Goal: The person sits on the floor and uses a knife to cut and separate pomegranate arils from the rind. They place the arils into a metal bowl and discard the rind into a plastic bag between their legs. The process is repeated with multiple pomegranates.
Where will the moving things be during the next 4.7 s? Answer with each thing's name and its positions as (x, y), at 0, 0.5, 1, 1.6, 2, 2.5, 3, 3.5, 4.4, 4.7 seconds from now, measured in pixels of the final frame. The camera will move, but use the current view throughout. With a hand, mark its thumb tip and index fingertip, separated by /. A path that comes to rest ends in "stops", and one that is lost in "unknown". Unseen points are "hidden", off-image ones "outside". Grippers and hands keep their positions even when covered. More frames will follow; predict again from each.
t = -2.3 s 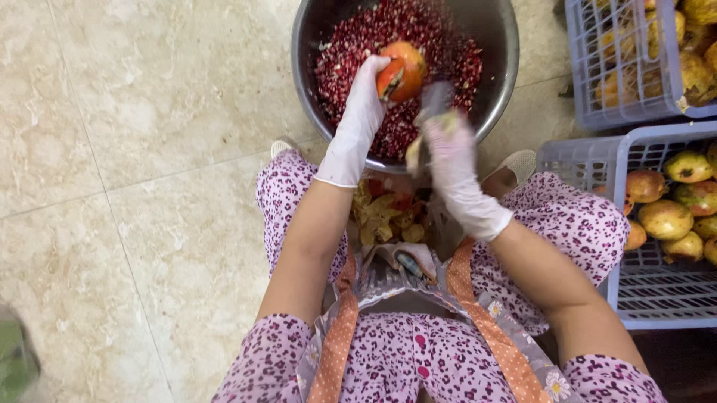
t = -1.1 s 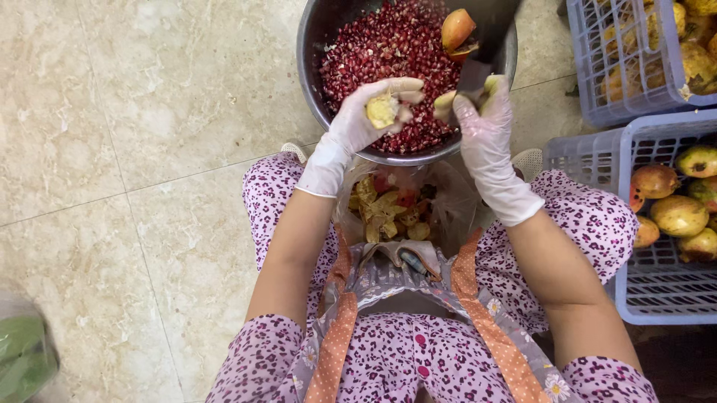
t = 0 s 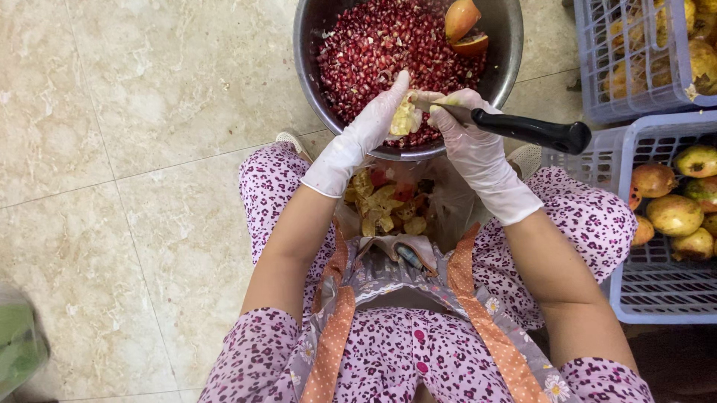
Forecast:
black-handled knife: (493, 121) (481, 114) (623, 60) (618, 63) (450, 87) (436, 81) (409, 95) (409, 101) (439, 88) (447, 87)
red-orange pomegranate piece: (470, 45) (470, 45) (470, 45) (424, 41) (399, 79) (392, 71) (385, 67) (392, 70) (390, 67) (388, 58)
left hand: (403, 74)/(436, 101) (399, 79)/(430, 101) (457, 108)/(456, 86) (419, 30)/(413, 30) (391, 64)/(402, 63) (386, 65)/(395, 60) (378, 56)/(398, 55) (379, 47)/(396, 46) (380, 68)/(393, 56) (376, 63)/(393, 53)
right hand: (432, 110)/(440, 104) (445, 88)/(450, 97) (541, 62)/(556, 61) (543, 74)/(560, 55) (431, 121)/(437, 120) (428, 120)/(428, 123) (419, 133)/(417, 143) (419, 136)/(416, 150) (431, 127)/(432, 129) (435, 127)/(431, 130)

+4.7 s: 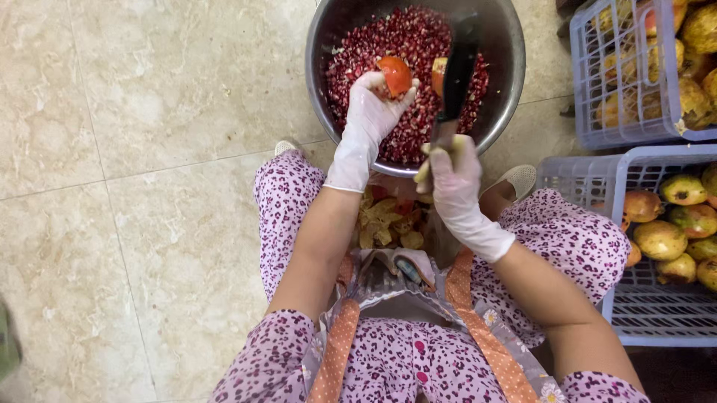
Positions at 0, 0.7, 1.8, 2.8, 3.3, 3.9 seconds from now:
black-handled knife: (450, 106) (455, 87) (505, 142) (512, 129) (533, 123) (535, 122)
red-orange pomegranate piece: (393, 76) (410, 81) (409, 91) (416, 93) (427, 101) (431, 107)
left hand: (379, 80)/(396, 71) (410, 79)/(409, 71) (412, 93)/(411, 82) (417, 96)/(414, 83) (426, 102)/(424, 87) (433, 112)/(431, 97)
right hand: (437, 144)/(433, 146) (461, 120)/(452, 131) (448, 109)/(458, 106) (471, 99)/(474, 101) (489, 98)/(482, 90) (495, 97)/(484, 92)

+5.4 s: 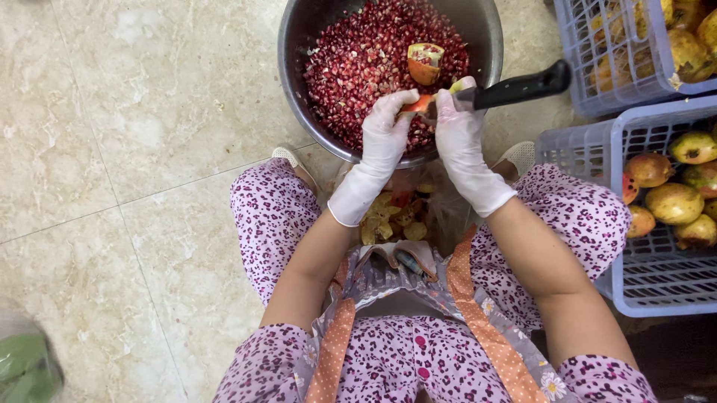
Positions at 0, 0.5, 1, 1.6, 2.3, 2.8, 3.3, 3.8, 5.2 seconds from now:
black-handled knife: (493, 94) (523, 97) (477, 141) (471, 132) (503, 52) (432, 94) (443, 86) (417, 101) (428, 92)
red-orange pomegranate piece: (418, 104) (402, 102) (397, 104) (401, 111) (414, 230) hidden hidden hidden hidden
yellow-orange pomegranate piece: (423, 66) (423, 66) (423, 66) (423, 66) (414, 62) (390, 80) (387, 88) (395, 85) (385, 71)
orange pomegranate wedge: (426, 53) (426, 53) (426, 53) (426, 53) (406, 57) (389, 68) (381, 70) (392, 20) (392, 20)
left hand: (411, 109)/(410, 95) (398, 99)/(397, 82) (397, 101)/(397, 88) (396, 108)/(396, 101) (422, 95)/(430, 60) (382, 62)/(383, 73) (377, 75)/(391, 71) (387, 64)/(399, 58) (392, 87)/(395, 79)
right hand: (442, 90)/(447, 93) (458, 79)/(460, 82) (418, 125)/(425, 115) (425, 105)/(423, 101) (451, 85)/(470, 70) (414, 110)/(421, 107) (414, 123)/(411, 128) (415, 129)/(416, 138) (409, 135)/(407, 146)

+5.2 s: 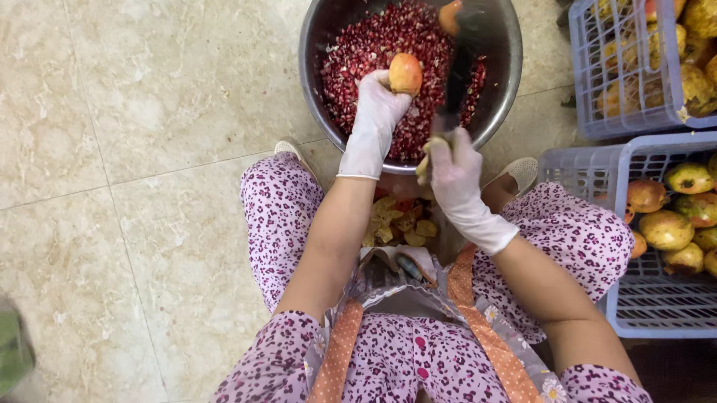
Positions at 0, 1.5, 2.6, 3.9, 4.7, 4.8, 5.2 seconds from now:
black-handled knife: (453, 98) (523, 72) (456, 175) (497, 132) (565, 116) (582, 121) (580, 121)
yellow-orange pomegranate piece: (404, 74) (414, 87) (410, 92) (405, 95) (443, 229) stops
left hand: (409, 90)/(412, 83) (407, 85)/(406, 74) (413, 96)/(409, 77) (404, 96)/(399, 84) (411, 100)/(413, 104) (405, 90)/(407, 91) (400, 83)/(408, 77)
right hand: (430, 139)/(426, 150) (481, 105)/(483, 104) (420, 125)/(434, 116) (457, 98)/(460, 98) (513, 81)/(509, 84) (526, 80)/(520, 82) (523, 83)/(518, 85)

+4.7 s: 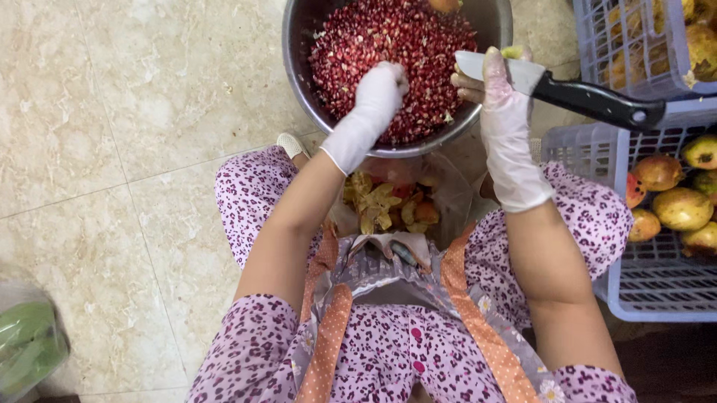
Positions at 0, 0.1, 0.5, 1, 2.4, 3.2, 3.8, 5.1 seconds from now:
black-handled knife: (555, 90) (572, 93) (571, 94) (564, 95) (618, 83) (628, 106) (637, 28) (408, 80)
orange pomegranate wedge: (444, 3) (444, 3) (444, 3) (444, 3) (444, 3) (444, 3) (424, 9) (387, 70)
left hand: (402, 83)/(405, 87) (396, 72)/(398, 74) (392, 66)/(400, 59) (387, 95)/(393, 95) (457, 102)/(462, 101) (423, 103)/(430, 85) outside/(415, 2) (375, 52)/(389, 46)
right hand: (497, 54)/(496, 59) (510, 52)/(507, 55) (508, 55)/(505, 59) (504, 56)/(504, 61) (555, 39)/(526, 37) (548, 60)/(565, 65) (552, 53)/(558, 46) (412, 120)/(411, 132)

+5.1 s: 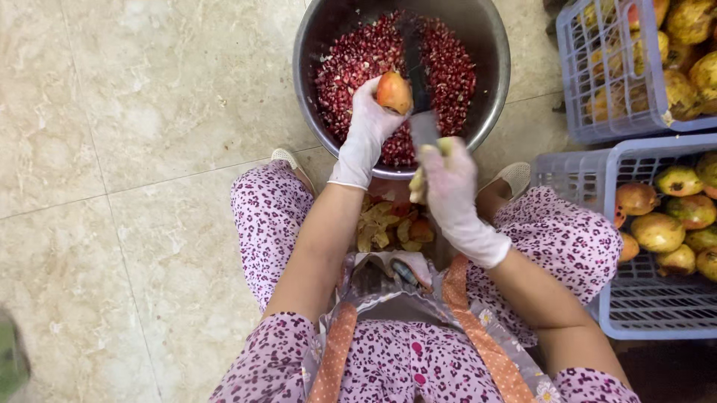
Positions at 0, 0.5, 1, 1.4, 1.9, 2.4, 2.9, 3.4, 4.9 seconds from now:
black-handled knife: (421, 106) (412, 119) (408, 113) (452, 106) (458, 111) (445, 99) (452, 80) (531, 49) (455, 99)
orange pomegranate wedge: (393, 93) (392, 89) (401, 82) (398, 79) (395, 76) (394, 71) (473, 92) (475, 87) (391, 64)
left hand: (381, 75)/(394, 70) (385, 66)/(399, 66) (381, 63)/(399, 61) (383, 76)/(397, 70) (376, 70)/(393, 67) (377, 60)/(391, 52) (401, 63)/(406, 48) (472, 108)/(486, 59) (375, 53)/(405, 40)
right hand: (425, 144)/(423, 155) (424, 149)/(420, 161) (420, 149)/(415, 163) (424, 144)/(417, 156) (429, 141)/(421, 152) (425, 141)/(419, 154) (461, 115)/(455, 132) (527, 91)/(515, 107) (432, 137)/(423, 146)

